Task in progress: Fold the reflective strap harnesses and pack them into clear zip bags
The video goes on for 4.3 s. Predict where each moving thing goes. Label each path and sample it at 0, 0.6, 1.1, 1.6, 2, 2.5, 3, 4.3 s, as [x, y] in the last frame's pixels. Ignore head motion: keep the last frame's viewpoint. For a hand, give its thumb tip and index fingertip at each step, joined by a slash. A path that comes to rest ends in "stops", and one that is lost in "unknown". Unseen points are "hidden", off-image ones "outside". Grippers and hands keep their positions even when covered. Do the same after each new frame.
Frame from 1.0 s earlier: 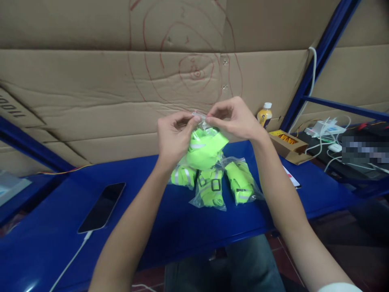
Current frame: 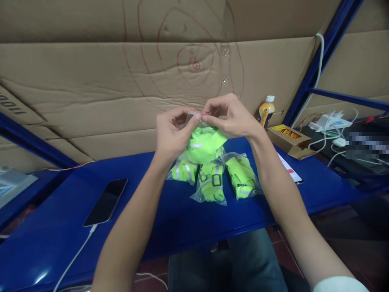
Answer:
clear zip bag with neon reflective harness: [205, 140] [202, 139] [200, 137] [198, 140] [196, 140] [194, 137] [195, 138] [174, 158]
clear zip bag with neon reflective harness: [242, 176] [242, 176] [242, 176] [242, 176] [242, 176] [242, 176] [242, 176] [247, 162]
left hand: [207, 115]/[201, 119] [201, 113]/[197, 116] [200, 115]/[195, 117] [197, 115]/[193, 118] [193, 112]/[187, 116] [186, 108]/[184, 115] [192, 113]/[187, 115] [207, 161]/[200, 156]
right hand: [196, 123]/[206, 123] [196, 120]/[208, 120] [196, 120]/[209, 121] [198, 123]/[210, 123] [201, 120]/[212, 120] [200, 117]/[210, 119] [197, 112]/[208, 116] [235, 163]/[242, 148]

